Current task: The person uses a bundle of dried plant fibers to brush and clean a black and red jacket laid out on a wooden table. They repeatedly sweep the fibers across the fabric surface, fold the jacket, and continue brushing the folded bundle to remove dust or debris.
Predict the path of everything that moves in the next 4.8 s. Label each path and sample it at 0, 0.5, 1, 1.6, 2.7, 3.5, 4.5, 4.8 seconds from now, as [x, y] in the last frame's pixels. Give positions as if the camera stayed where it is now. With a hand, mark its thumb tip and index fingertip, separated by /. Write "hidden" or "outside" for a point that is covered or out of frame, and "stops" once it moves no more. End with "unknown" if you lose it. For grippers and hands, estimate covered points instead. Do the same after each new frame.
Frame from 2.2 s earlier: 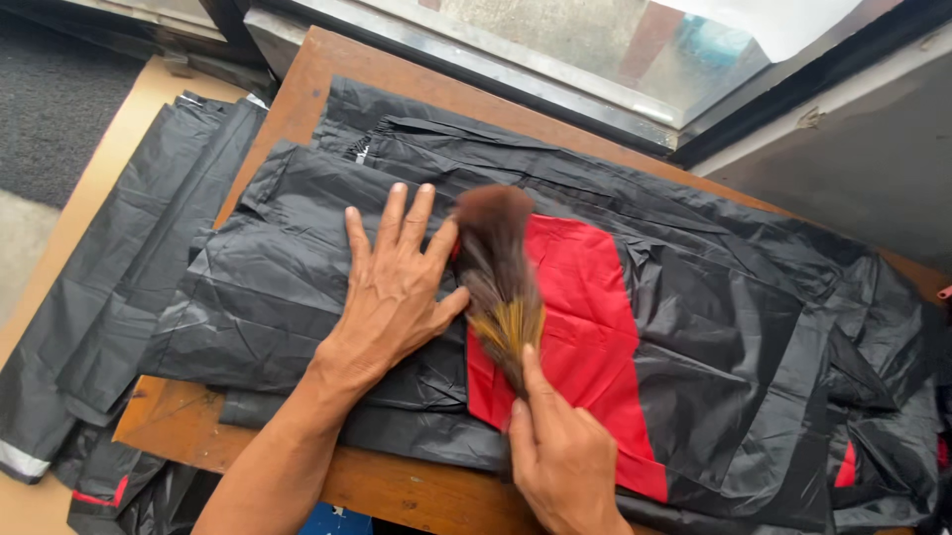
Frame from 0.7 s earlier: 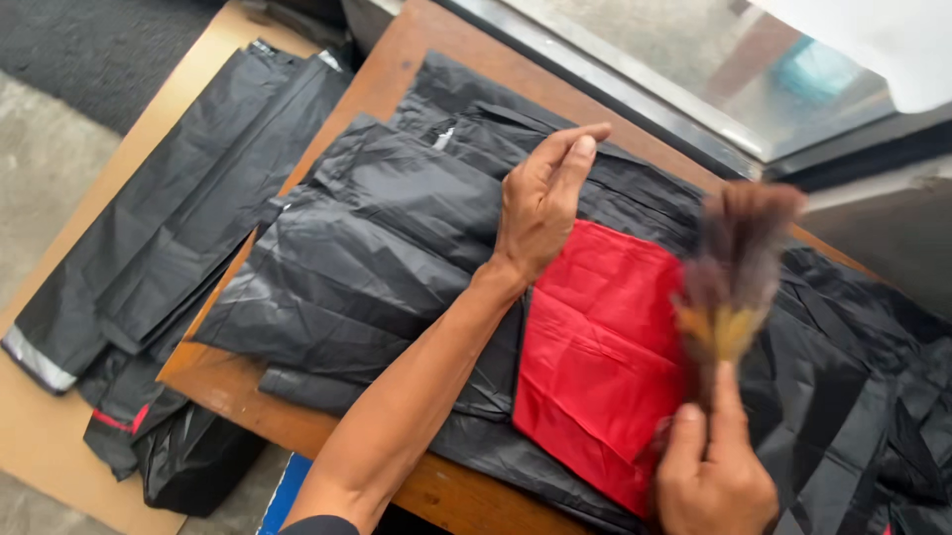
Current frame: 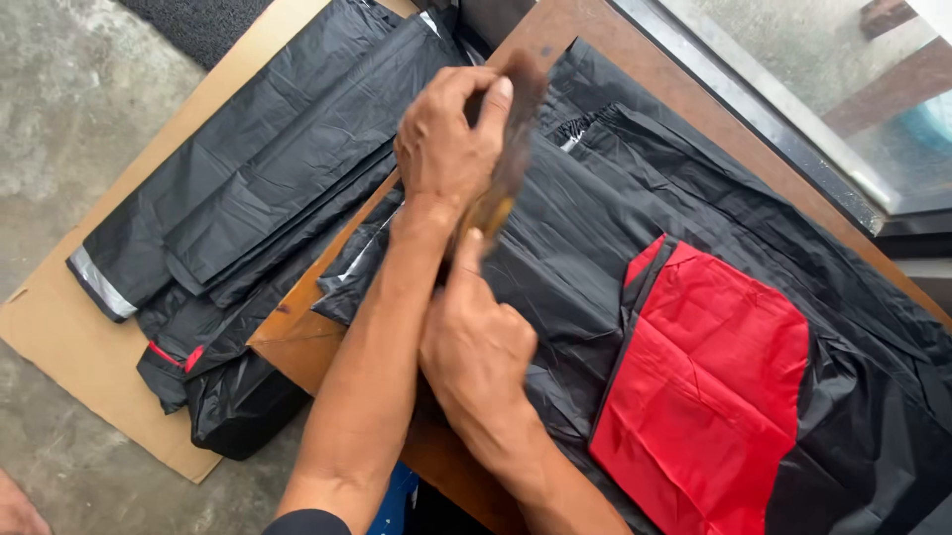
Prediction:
brown and yellow fiber duster: [491, 208] [449, 281] [750, 382] [825, 453] outside outside stops
black and red jacket: [684, 320] [677, 361] [677, 361] [677, 361] [677, 361] [656, 374] [585, 433] [617, 429]
left hand: [504, 82]/[504, 89] [439, 41]/[484, 61] [573, 111]/[546, 68] [649, 260]/[670, 198] [640, 523]/[704, 462] [594, 505]/[585, 494] [357, 463]/[367, 428] [347, 318]/[381, 283]
right hand: [447, 291]/[483, 230] [454, 374]/[459, 308] [701, 463]/[748, 418] outside/[840, 512] outside outside outside outside

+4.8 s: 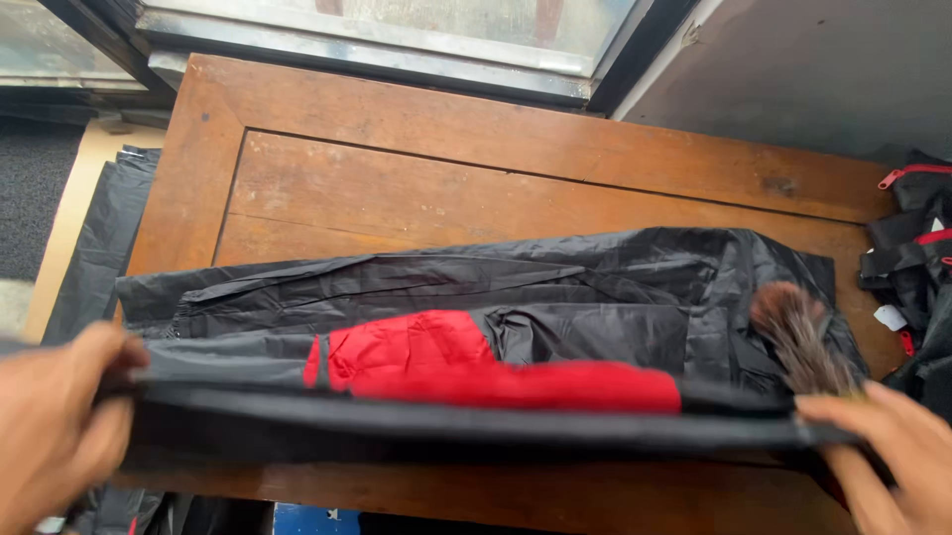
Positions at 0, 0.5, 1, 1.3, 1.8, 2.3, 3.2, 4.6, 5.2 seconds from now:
brown and yellow fiber duster: [826, 379] [826, 379] [844, 350] [855, 375] stops
black and red jacket: [461, 364] [428, 247] [450, 269] [452, 325] [459, 348] [438, 324] [486, 322] [433, 231] [446, 186]
left hand: [119, 406]/[138, 362] [257, 207]/[251, 196] [438, 231]/[404, 197] [414, 267]/[401, 198] [496, 333]/[508, 280] [454, 243]/[468, 241] [572, 261]/[546, 224] [535, 190]/[507, 168] [586, 230]/[573, 167]
right hand: [830, 436]/[808, 402] [686, 286]/[743, 228] [832, 358]/[858, 357] [768, 418]/[787, 343] [749, 320]/[780, 312] [688, 276]/[760, 216] [645, 249]/[673, 254] [560, 235]/[594, 182] [630, 224]/[674, 177]

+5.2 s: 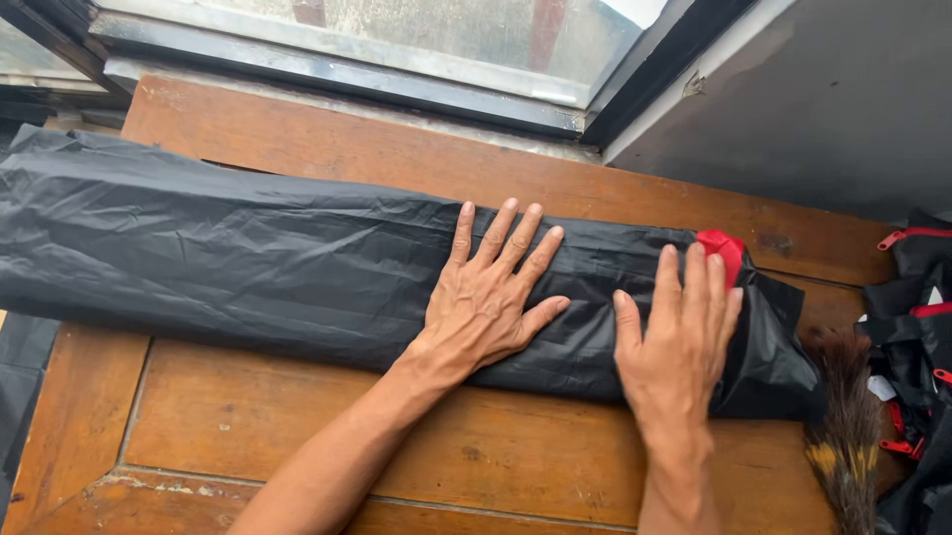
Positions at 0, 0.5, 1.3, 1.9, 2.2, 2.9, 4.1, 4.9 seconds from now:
brown and yellow fiber duster: [843, 446] [843, 446] [843, 446] [849, 470] [779, 435] [541, 317] [717, 350] [549, 353]
black and red jacket: [409, 282] [418, 282] [418, 282] [418, 282] [418, 282] [418, 282] [418, 282] [435, 394]
left hand: [571, 301]/[560, 229] [568, 307]/[563, 230] [558, 294]/[555, 227] [554, 330]/[548, 223] [549, 353]/[544, 242] [522, 370]/[517, 279] [587, 378]/[565, 290] [429, 280]/[438, 270]
right hand: [618, 294]/[668, 247] [637, 296]/[692, 249] [663, 302]/[690, 261] [813, 517]/[861, 500] unknown

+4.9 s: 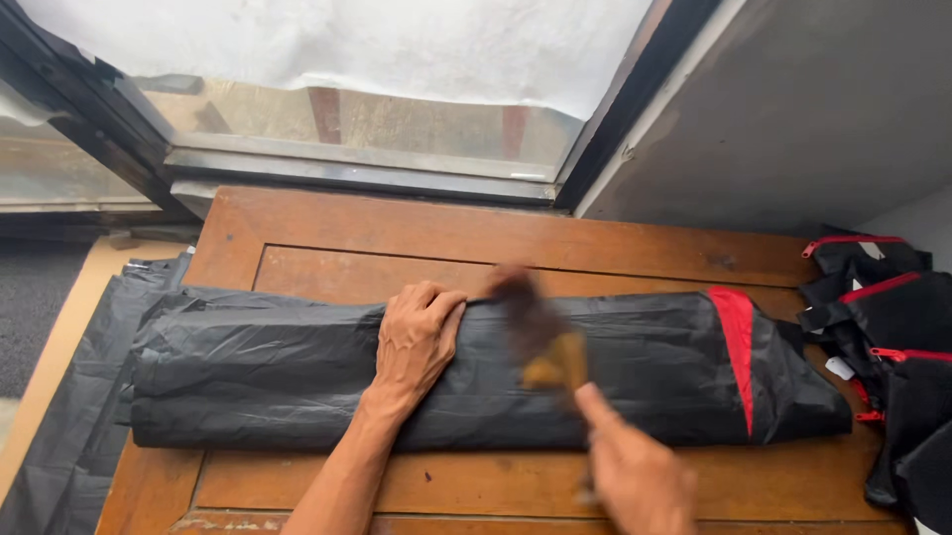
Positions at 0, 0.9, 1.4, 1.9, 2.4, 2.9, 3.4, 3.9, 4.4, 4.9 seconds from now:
brown and yellow fiber duster: [555, 364] [567, 343] [650, 327] [680, 341] [611, 341] [489, 363] [582, 335] [579, 330] [431, 345] [379, 340]
black and red jacket: [476, 372] [452, 367] [444, 363] [436, 362] [443, 365] [450, 366] [477, 369] [463, 376] [467, 376] [436, 379]
left hand: [454, 309]/[460, 300] [460, 299]/[459, 295] [458, 300]/[456, 300] [453, 298]/[451, 300] [453, 298]/[451, 300] [439, 308]/[446, 304] [485, 297]/[482, 307] [407, 304]/[405, 302] [396, 302]/[402, 294] [387, 291]/[387, 290]
right hand: [599, 437]/[591, 390] [600, 425]/[596, 379] [662, 403]/[672, 365] [701, 413]/[706, 377] [641, 412]/[640, 372] [535, 439]/[521, 389] [598, 406]/[608, 354] [569, 405]/[562, 348] [473, 424]/[468, 368] [392, 430]/[405, 364]

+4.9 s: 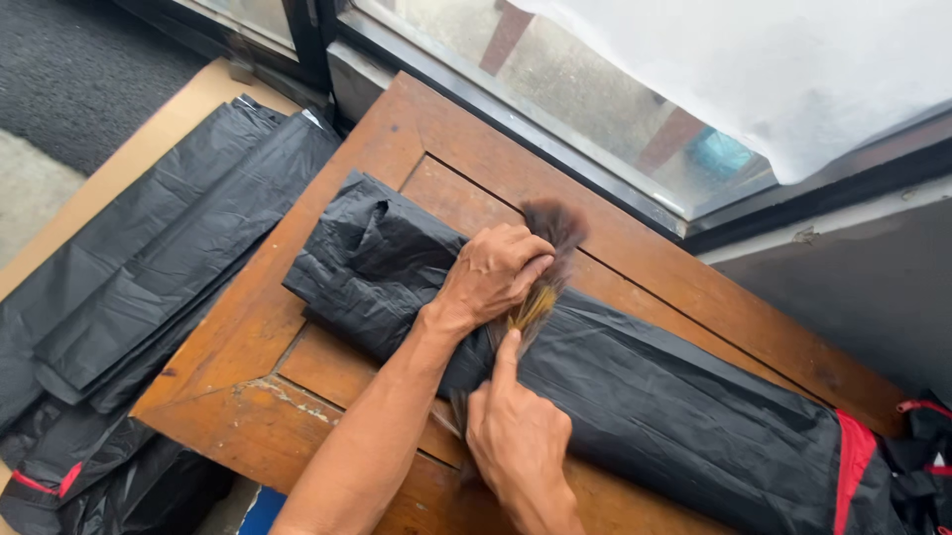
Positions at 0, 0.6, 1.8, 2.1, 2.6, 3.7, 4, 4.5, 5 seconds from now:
brown and yellow fiber duster: [531, 305] [497, 282] [491, 271] [592, 293] [573, 279] [525, 293] [595, 274] [592, 305] [586, 411]
black and red jacket: [595, 374] [600, 351] [626, 376] [639, 389] [645, 394] [601, 397] [683, 371] [654, 385] [613, 358]
left hand: [545, 258]/[544, 257] [567, 307]/[571, 291] [543, 311]/[573, 287] [630, 324]/[676, 298] [634, 311]/[639, 296] [590, 382]/[583, 338] [676, 314]/[654, 345] [645, 402]/[660, 357] [598, 417]/[603, 377]
right hand: [486, 390]/[517, 333] [570, 304]/[578, 273] [582, 298]/[584, 277] [621, 298]/[627, 269] [670, 354]/[680, 329] [653, 396]/[679, 385] [828, 414]/[776, 387] [662, 475]/[663, 453] [623, 447]/[625, 416]

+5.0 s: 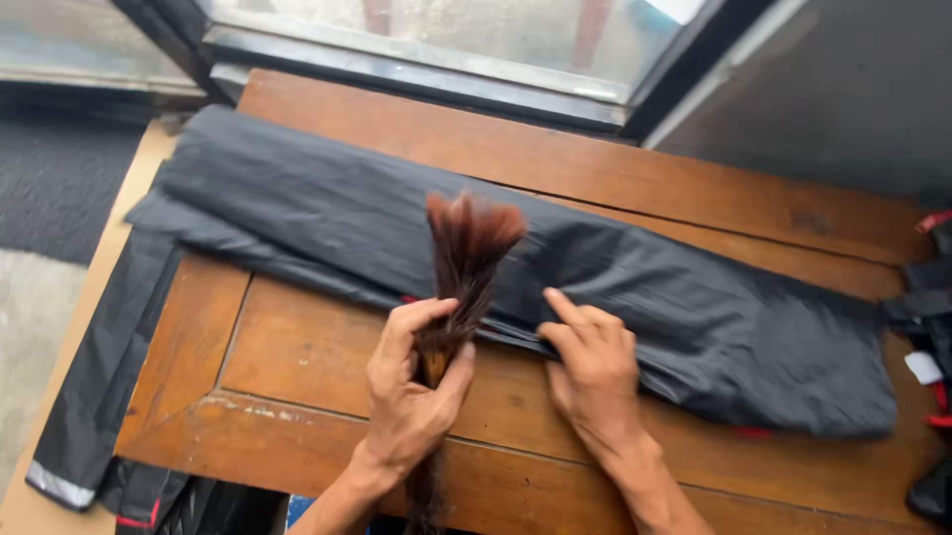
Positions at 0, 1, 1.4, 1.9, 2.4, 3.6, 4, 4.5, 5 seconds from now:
brown and yellow fiber duster: [443, 342] [759, 326] [736, 326] [746, 340] [635, 323] [585, 322] [768, 339] stops
black and red jacket: [528, 279] [487, 288] stops
left hand: [465, 345]/[448, 304] [626, 339]/[621, 259] [638, 411]/[662, 312] [662, 415]/[687, 312] [627, 373]/[614, 267] [574, 373]/[580, 241] [589, 382]/[587, 252] [594, 386]/[588, 248] [604, 394]/[600, 256]
right hand: [557, 364]/[544, 334] [732, 406]/[760, 361] [740, 412]/[753, 363] [738, 420]/[758, 376] [642, 398]/[655, 354] [595, 403]/[597, 356] [753, 408]/[766, 371] stops

